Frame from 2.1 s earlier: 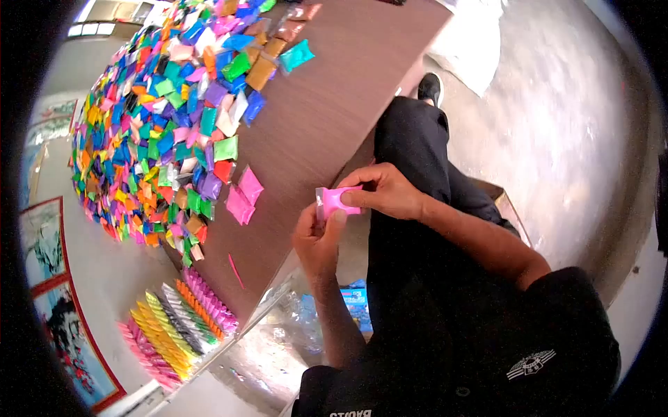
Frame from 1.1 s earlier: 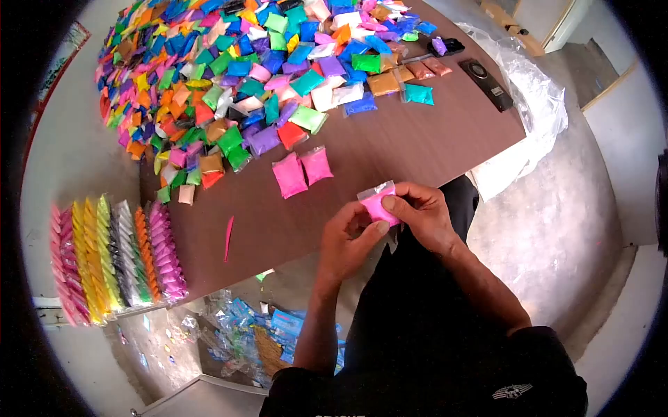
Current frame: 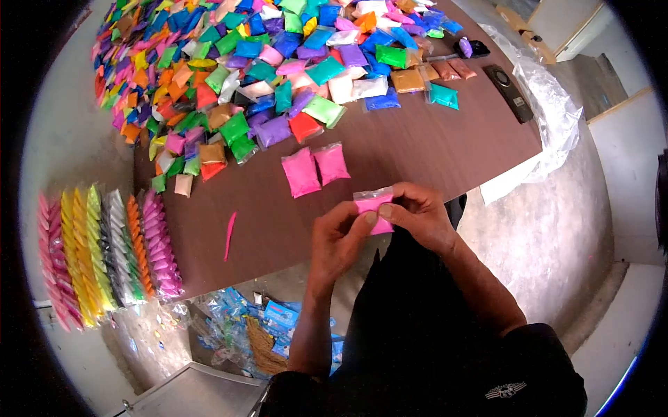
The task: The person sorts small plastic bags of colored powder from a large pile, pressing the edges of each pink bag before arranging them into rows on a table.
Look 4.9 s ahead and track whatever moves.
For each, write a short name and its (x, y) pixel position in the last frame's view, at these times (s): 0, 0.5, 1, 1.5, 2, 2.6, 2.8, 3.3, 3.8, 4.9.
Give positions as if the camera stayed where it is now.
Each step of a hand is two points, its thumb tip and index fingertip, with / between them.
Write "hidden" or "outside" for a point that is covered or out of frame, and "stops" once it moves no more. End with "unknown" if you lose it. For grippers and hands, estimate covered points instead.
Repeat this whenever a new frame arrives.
small pink powder bag: (375, 210) (381, 201) (382, 204) (385, 199) (382, 204) (380, 211) (379, 211) (378, 212) (379, 213) (377, 194)
right hand: (385, 209)/(378, 200) (390, 200)/(385, 192) (388, 205)/(382, 193) (392, 198)/(385, 191) (389, 203)/(384, 195) (387, 206)/(383, 200) (387, 204)/(383, 199) (386, 202)/(382, 199) (385, 203)/(381, 201) (389, 194)/(383, 187)

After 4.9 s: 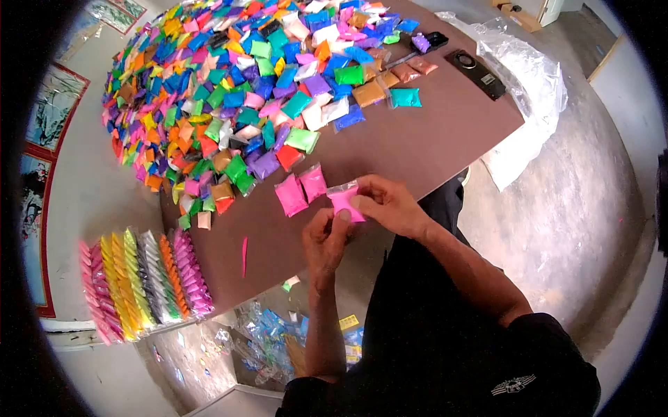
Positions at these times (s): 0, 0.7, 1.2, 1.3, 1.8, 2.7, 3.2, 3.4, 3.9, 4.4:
small pink powder bag: (347, 202) (377, 244) (389, 252) (390, 253) (394, 251) (389, 246) stops
left hand: (344, 215)/(347, 219) (373, 253)/(373, 255) (383, 256)/(384, 258) (384, 255)/(385, 258) (387, 253)/(387, 259) (386, 253)/(386, 253) (386, 250)/(383, 247) (390, 251)/(387, 245) (388, 250)/(385, 247) (376, 248)/(373, 245)
right hand: (354, 200)/(352, 195) (386, 248)/(378, 242) (396, 252)/(391, 251) (396, 251)/(391, 250) (398, 248)/(395, 249) (396, 245)/(390, 244) (398, 243)/(389, 243) (398, 241)/(390, 241) (399, 243)/(390, 241) (397, 238)/(390, 236)

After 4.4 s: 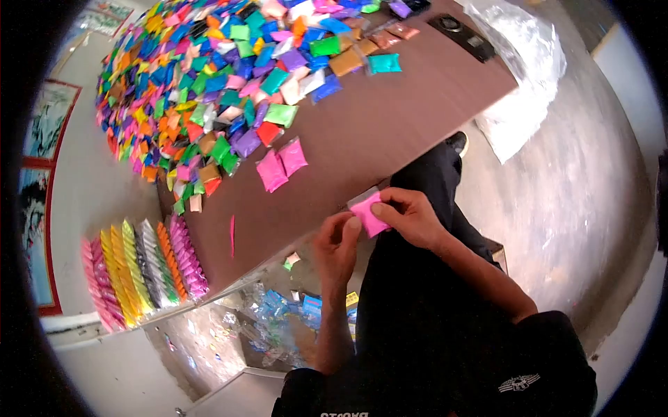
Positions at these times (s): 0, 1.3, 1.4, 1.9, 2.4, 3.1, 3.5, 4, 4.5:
small pink powder bag: (369, 213) (355, 142) (356, 142) (358, 142) (359, 141) (359, 141) (359, 141) (363, 140) (383, 137)
thin pink plastic tool: (232, 237) (232, 237) (232, 237) (232, 237) (232, 237) (232, 237) (233, 234) (232, 236) (288, 199)
left hand: (354, 220)/(353, 218) (233, 224)/(228, 219) (232, 224)/(227, 218) (235, 225)/(228, 220) (233, 224)/(227, 218) (235, 225)/(229, 220) (236, 227)/(225, 224) (231, 229)/(228, 227) (283, 194)/(283, 199)
right hand: (375, 209)/(369, 207) (363, 162)/(354, 140) (364, 164)/(353, 140) (367, 174)/(352, 143) (366, 169)/(352, 140) (370, 174)/(360, 141) (371, 166)/(359, 135) (374, 163)/(366, 140) (401, 157)/(386, 142)

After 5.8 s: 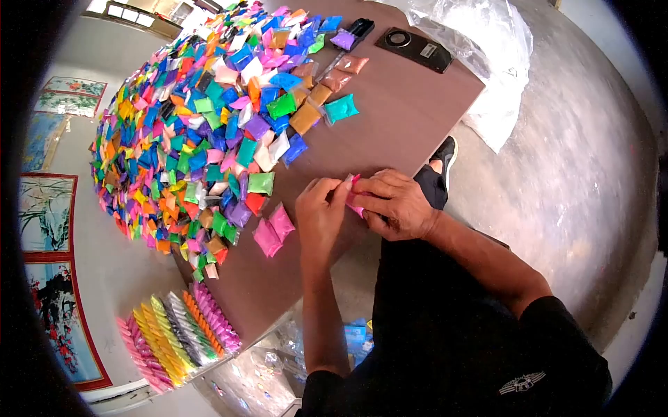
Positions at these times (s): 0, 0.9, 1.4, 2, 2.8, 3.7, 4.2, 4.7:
small pink powder bag: (358, 195) (354, 197) (355, 197) (352, 197) (352, 198) (350, 200) (350, 201) (346, 204)
thin pink plastic tool: (347, 190) (340, 195) (344, 193) (341, 196) (341, 193) (336, 206) (330, 201) (327, 194)
left hand: (344, 184)/(336, 188) (334, 197)/(327, 202) (343, 186)/(335, 192) (337, 197)/(331, 203) (340, 185)/(331, 191) (333, 211)/(332, 211) (326, 204)/(327, 207) (327, 193)/(323, 198)

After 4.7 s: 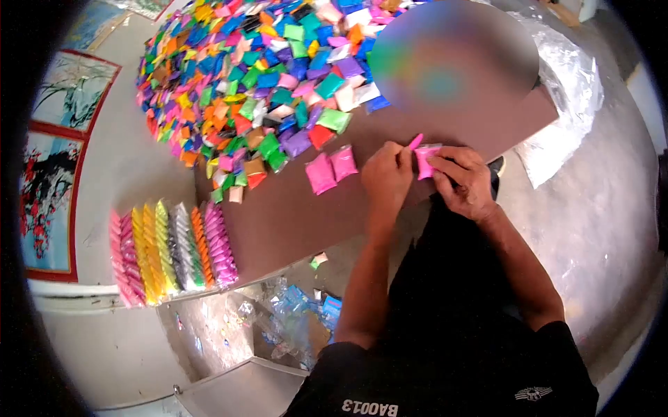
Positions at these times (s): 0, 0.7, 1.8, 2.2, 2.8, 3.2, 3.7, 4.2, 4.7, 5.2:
thin pink plastic tool: (407, 149) (411, 150) (414, 172) (399, 163) (403, 164) (419, 165) (418, 169) (397, 162) (414, 162) (426, 160)
left hand: (408, 148)/(400, 152) (409, 150)/(402, 157) (412, 173)/(405, 183) (397, 163)/(393, 171) (400, 166)/(396, 173) (422, 164)/(412, 173) (418, 170)/(411, 178) (395, 164)/(391, 173) (411, 163)/(408, 170) (426, 163)/(420, 171)
right hand: (440, 173)/(434, 160) (441, 175)/(438, 159) (435, 171)/(437, 155) (433, 167)/(438, 153) (431, 175)/(439, 153) (433, 175)/(441, 153) (431, 178)/(439, 157) (432, 173)/(439, 155) (435, 158)/(441, 152) (438, 149)/(448, 158)

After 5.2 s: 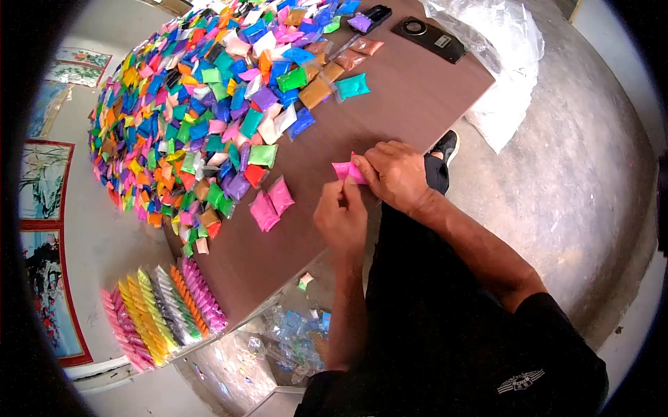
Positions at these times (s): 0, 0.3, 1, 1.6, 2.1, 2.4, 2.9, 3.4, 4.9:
small pink powder bag: (351, 172) (346, 171) (344, 173) (362, 176) (313, 180) (296, 178) (290, 183) stops
thin pink plastic tool: (350, 176) (335, 175) (307, 201) (245, 257) stops
left hand: (350, 179)/(347, 188) (333, 175)/(330, 185) (306, 204)/(306, 209) (241, 259)/(244, 263) (240, 261)/(244, 265) (241, 263)/(244, 264) (241, 262)/(243, 265) (243, 261)/(246, 266) (187, 216)/(176, 212)
right hand: (358, 161)/(373, 166) (355, 160)/(371, 166) (354, 159)/(372, 167) (352, 151)/(365, 164) (300, 166)/(314, 171) (288, 176)/(291, 165) (283, 178)/(285, 169) (284, 179)/(284, 168) (316, 192)/(309, 187)

